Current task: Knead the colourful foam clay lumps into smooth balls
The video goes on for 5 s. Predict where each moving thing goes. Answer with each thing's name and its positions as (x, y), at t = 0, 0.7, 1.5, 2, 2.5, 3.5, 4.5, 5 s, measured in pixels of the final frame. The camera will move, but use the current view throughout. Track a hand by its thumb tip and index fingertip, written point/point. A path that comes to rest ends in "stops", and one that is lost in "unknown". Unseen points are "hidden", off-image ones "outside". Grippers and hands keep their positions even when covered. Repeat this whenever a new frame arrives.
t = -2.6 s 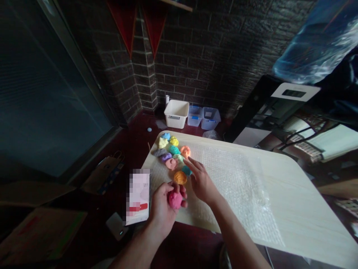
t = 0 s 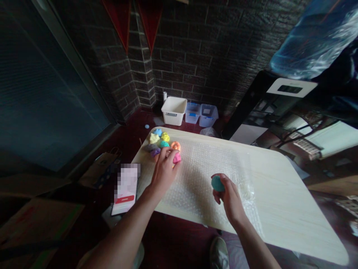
large turquoise clay lump: (218, 183) (211, 178) (202, 179) (203, 182) (203, 178) (203, 180) (199, 178) (202, 183)
left hand: (180, 163)/(183, 156) (179, 160)/(182, 156) (200, 173)/(202, 183) (201, 176)/(202, 187) (199, 174)/(203, 181) (200, 176)/(204, 181) (205, 178)/(203, 182) (200, 175)/(201, 183)
right hand: (222, 174)/(212, 180) (210, 181)/(212, 175) (204, 188)/(203, 177) (205, 189)/(203, 181) (203, 186)/(203, 177) (204, 185)/(203, 179) (203, 184)/(200, 180) (203, 181)/(200, 182)

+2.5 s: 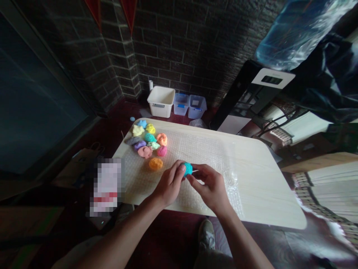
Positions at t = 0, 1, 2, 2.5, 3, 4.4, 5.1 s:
right hand: (188, 177)/(189, 167) (189, 175)/(189, 170) (188, 175)/(185, 171) (188, 171)/(186, 172) (188, 171)/(186, 177) (194, 167)/(190, 179) (193, 167)/(191, 178)

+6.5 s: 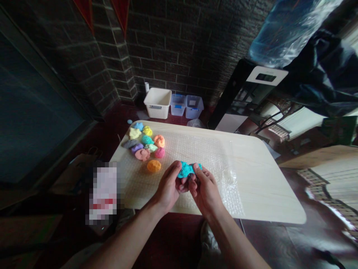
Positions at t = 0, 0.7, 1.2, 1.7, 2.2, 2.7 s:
large turquoise clay lump: (186, 170) (187, 173) (150, 157) (140, 170) stops
small turquoise clay piece: hidden hidden (206, 167) (196, 170) (195, 172) (189, 169)
left hand: (183, 162)/(183, 177) (187, 165)/(184, 176) (147, 154)/(152, 153) (142, 171)/(139, 166) (135, 166)/(137, 161) (186, 169)/(185, 168)
right hand: (195, 162)/(193, 176) (198, 166)/(197, 174) (208, 160)/(205, 164) (197, 162)/(195, 169) (195, 166)/(194, 164) (190, 168)/(192, 170)

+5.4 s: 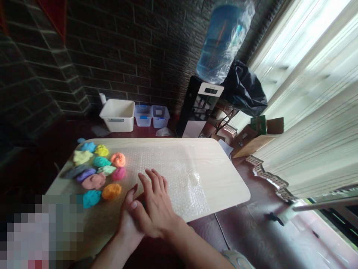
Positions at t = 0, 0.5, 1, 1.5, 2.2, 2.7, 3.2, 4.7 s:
small turquoise clay piece: hidden (139, 191) (147, 178) (145, 183) (146, 190) (147, 192) (147, 193) (145, 190)
left hand: (142, 184)/(156, 178) (138, 183)/(140, 179) (150, 184)/(151, 185) (147, 185)/(147, 190) (146, 184)/(149, 186) (147, 183)/(148, 185) (147, 183)/(149, 186) (146, 183)/(148, 189)
right hand: (130, 205)/(139, 175) (139, 199)/(141, 196) (149, 182)/(149, 189) (147, 187)/(150, 192) (146, 185)/(148, 189) (148, 183)/(148, 189) (146, 184)/(148, 189) (145, 182)/(144, 187)

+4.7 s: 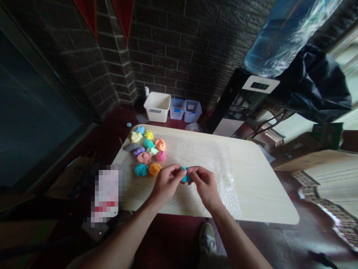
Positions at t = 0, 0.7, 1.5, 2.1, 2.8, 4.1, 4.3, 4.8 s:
small turquoise clay piece: (185, 176) (185, 176) (186, 168) (186, 175) (186, 181) (186, 176) (186, 180) (186, 181)

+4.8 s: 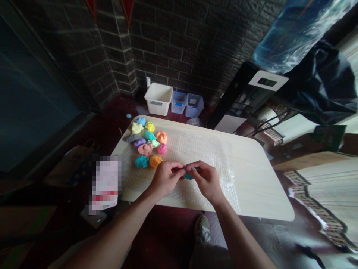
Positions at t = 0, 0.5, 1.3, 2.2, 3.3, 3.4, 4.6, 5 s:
small turquoise clay piece: (189, 175) (189, 169) (187, 164) (188, 171) (186, 174) (186, 175) (186, 168) (179, 167)
left hand: (191, 169)/(188, 175) (190, 166)/(188, 172) (189, 164)/(188, 166) (189, 165)/(189, 168) (186, 169)/(186, 171) (185, 169)/(186, 172) (190, 166)/(187, 170) (172, 151)/(185, 156)
right hand: (188, 168)/(186, 168) (189, 166)/(187, 165) (191, 164)/(189, 166) (190, 164)/(187, 165) (187, 168)/(186, 168) (187, 168)/(186, 170) (190, 164)/(189, 166) (181, 175)/(179, 170)

